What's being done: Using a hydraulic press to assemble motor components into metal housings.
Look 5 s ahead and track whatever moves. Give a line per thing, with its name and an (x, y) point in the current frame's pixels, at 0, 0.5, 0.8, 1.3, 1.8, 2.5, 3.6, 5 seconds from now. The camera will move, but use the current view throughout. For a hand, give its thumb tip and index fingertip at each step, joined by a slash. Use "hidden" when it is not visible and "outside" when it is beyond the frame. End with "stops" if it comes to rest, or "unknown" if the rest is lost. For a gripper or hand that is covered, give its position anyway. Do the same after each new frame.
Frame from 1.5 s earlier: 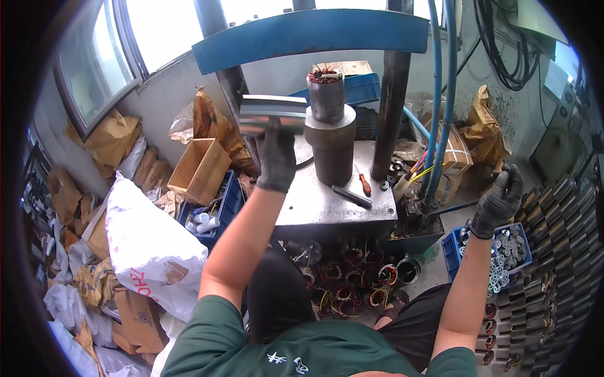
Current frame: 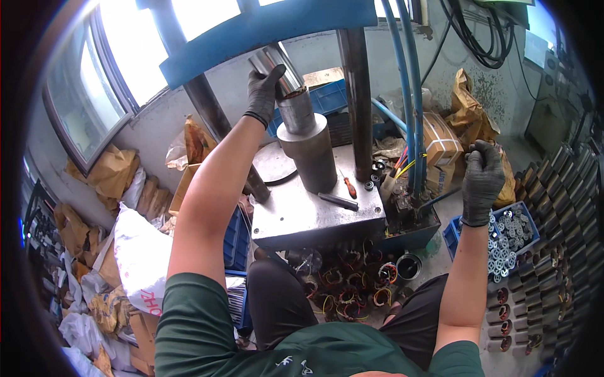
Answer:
shiny steel motor housing: (276, 68) (285, 70) (284, 71) (289, 72) (293, 74) (295, 74) (293, 78) (297, 85)
press control lever with ball knob: (447, 194) (450, 201) (448, 205) (441, 224) (436, 247) (436, 245) (440, 194) (435, 249)
left hand: (283, 67)/(270, 68) (296, 69)/(277, 64) (296, 71)/(275, 66) (308, 103)/(288, 92) (309, 101)/(291, 94) (309, 103)/(290, 94) (305, 99)/(294, 90) (307, 103)/(288, 92)
right hand: (478, 152)/(476, 144) (465, 157)/(466, 150) (460, 164)/(463, 144) (459, 233)/(456, 215) (444, 295)/(450, 295) (449, 289)/(453, 289) (456, 134)/(462, 111) (444, 291)/(445, 285)

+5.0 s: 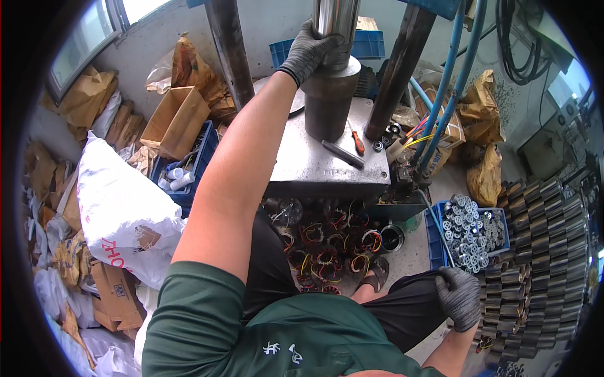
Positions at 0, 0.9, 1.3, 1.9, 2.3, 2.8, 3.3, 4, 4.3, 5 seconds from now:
shiny steel motor housing: (336, 19) (336, 27) (336, 30) (335, 35) (335, 36) (335, 38) (335, 38) (334, 39) (335, 38) (316, 54)
press control lever with ball knob: (439, 234) (444, 228) (445, 228) (445, 228) (445, 228) (445, 228) (445, 226) (445, 222) (463, 189) (466, 175)
left hand: (344, 40)/(320, 24) (344, 42)/(326, 29) (345, 46)/(322, 29) (342, 48)/(323, 38) (343, 50)/(323, 40) (342, 52)/(322, 42) (343, 52)/(324, 41) (344, 52)/(323, 38) (341, 43)/(323, 18) (334, 74)/(306, 50)
right hand: (440, 278)/(441, 271) (451, 272)/(451, 257) (452, 272)/(450, 261) (453, 271)/(451, 260) (452, 274)/(450, 261) (453, 274)/(449, 261) (457, 269)/(455, 257) (464, 261)/(461, 247) (499, 148)/(503, 139) (494, 127)/(497, 128)

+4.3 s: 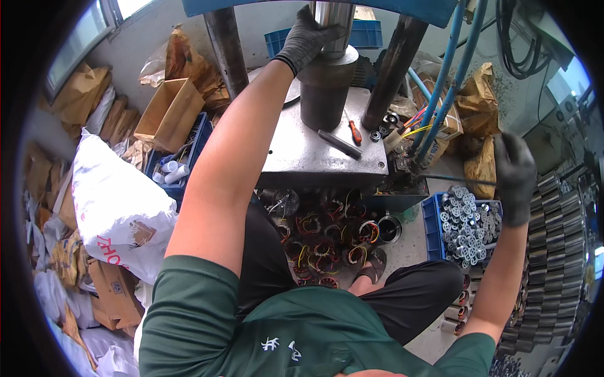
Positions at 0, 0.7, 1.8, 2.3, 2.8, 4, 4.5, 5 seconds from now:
shiny steel motor housing: (332, 26) (313, 42) (291, 116) (286, 113) (249, 106) (351, 141) (435, 242) (418, 334)
wound stator with colored wires: hidden (311, 29) hidden hidden hidden (351, 143) (438, 242) (422, 335)
dull gray metal support sleeve: hidden hidden (332, 134) (324, 137) (319, 139) (331, 37) stops
press control lever with ball knob: (462, 180) (465, 166) (459, 216) stops
left hand: (338, 31)/(320, 6) (331, 61)/(302, 38) (303, 115)/(307, 113) (286, 109)/(298, 103) (253, 100)/(260, 96) (360, 179)/(348, 118) (310, 129)/(312, 129) (308, 135)/(305, 125)
right hand: (499, 140)/(504, 131) (494, 119)/(497, 120) (312, 152)/(331, 111) (311, 149)/(327, 110) (323, 158)/(336, 122) (378, 145)/(367, 133) (432, 244)/(431, 244) (412, 329)/(410, 333)

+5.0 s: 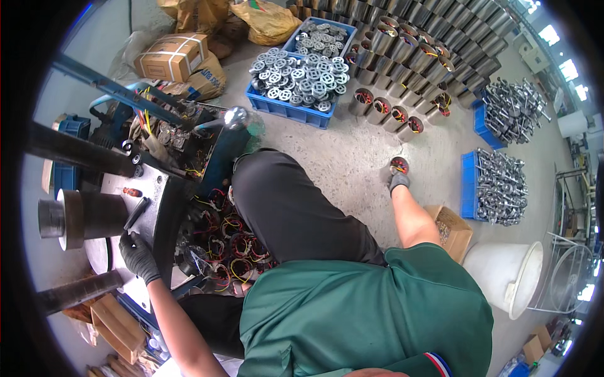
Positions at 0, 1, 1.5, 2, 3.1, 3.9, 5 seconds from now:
shiny steel motor housing: (394, 171) (426, 138) (424, 140) hidden hidden hidden hidden
wound stator with colored wires: (398, 167) (429, 135) (429, 135) hidden hidden hidden hidden
wound stator with colored wires: (239, 196) (239, 196) (239, 196) (239, 196) (172, 217) (141, 214) (146, 229)
left hand: (132, 233)/(125, 231) (141, 248)/(137, 243) (149, 239)/(145, 242) (149, 224)/(143, 222) (127, 233)/(122, 226) (144, 226)/(133, 213) (150, 224)/(137, 216)
right hand: (390, 168)/(393, 172) (420, 140)/(422, 138) (355, 150)/(353, 150) (241, 152)/(238, 147) (174, 208)/(160, 195) (151, 211)/(150, 194) (144, 233)/(145, 214)

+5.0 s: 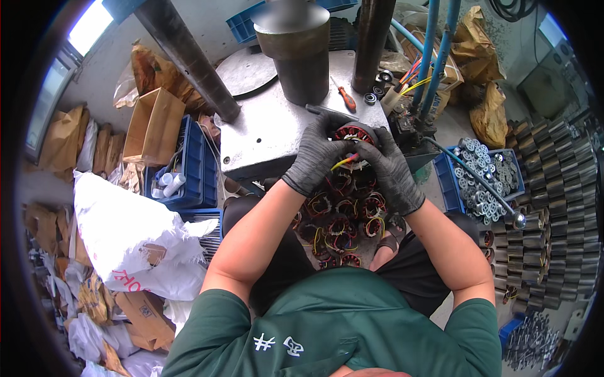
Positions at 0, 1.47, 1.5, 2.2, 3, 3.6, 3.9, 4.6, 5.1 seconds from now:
press control lever with ball knob: (475, 176) (475, 176) (475, 176) (475, 176) (475, 176) (464, 170) (465, 130) stops
wound stator with colored wires: (354, 144) outside outside outside hidden hidden hidden outside outside
shiny steel motor housing: hidden hidden hidden hidden hidden hidden (235, 242) (231, 82) outside
left hand: (357, 145)/(349, 123) outside outside outside (225, 222)/(219, 218) (249, 263)/(243, 260) (239, 252)/(229, 248) (230, 97)/(223, 66) outside
right hand: (357, 146)/(360, 134) (394, 123)/(370, 114) (391, 125)/(369, 114) (380, 138)/(364, 120) (509, 183)/(497, 144) (524, 189)/(536, 180) (530, 104)/(531, 98) (519, 98)/(526, 90) (515, 98)/(522, 88)

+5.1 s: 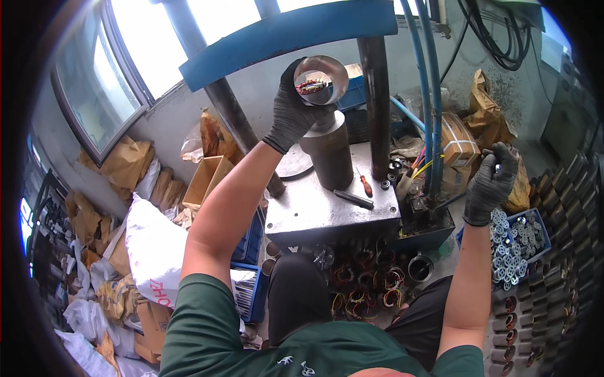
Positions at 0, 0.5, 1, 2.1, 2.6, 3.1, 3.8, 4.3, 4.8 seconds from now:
press control lever with ball knob: (453, 198) (452, 199) (457, 200) (456, 253) (458, 252) (458, 251) (465, 203) (455, 243) (458, 250)
shiny steel motor housing: (319, 82) (321, 65) (304, 66) (312, 69) (311, 71) (310, 78) (313, 78) (315, 82) (317, 88)
left hand: (338, 107)/(302, 62) (337, 84)/(311, 50) (317, 61)/(296, 59) (329, 98)/(312, 91) (329, 97)/(309, 90) (330, 97)/(310, 89) (328, 96)/(307, 84) (315, 84)/(316, 76) (325, 92)/(323, 85)
right hand: (492, 156)/(496, 144) (490, 158)/(493, 147) (493, 155)/(494, 149) (452, 300)/(459, 302) (457, 296)/(462, 297) (457, 295)/(464, 297) (481, 156)/(476, 146) (454, 288)/(457, 278) (459, 293)/(465, 293)

